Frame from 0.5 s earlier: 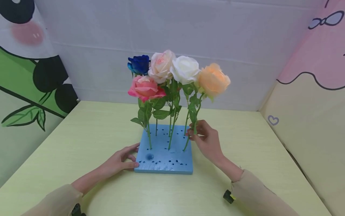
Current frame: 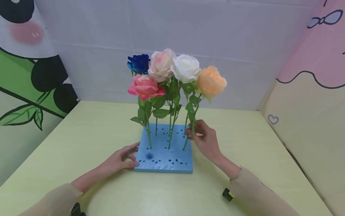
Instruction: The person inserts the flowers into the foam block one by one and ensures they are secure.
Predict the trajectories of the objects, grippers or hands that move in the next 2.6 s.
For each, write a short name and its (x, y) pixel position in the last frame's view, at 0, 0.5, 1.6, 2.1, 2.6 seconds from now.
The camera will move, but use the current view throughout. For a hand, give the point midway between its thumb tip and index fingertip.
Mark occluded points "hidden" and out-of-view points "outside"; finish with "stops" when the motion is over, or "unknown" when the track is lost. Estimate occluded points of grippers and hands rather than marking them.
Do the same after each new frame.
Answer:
peach-orange artificial rose: (197, 105) (195, 105) (190, 111) stops
right hand: (184, 129) (183, 130) (180, 136) stops

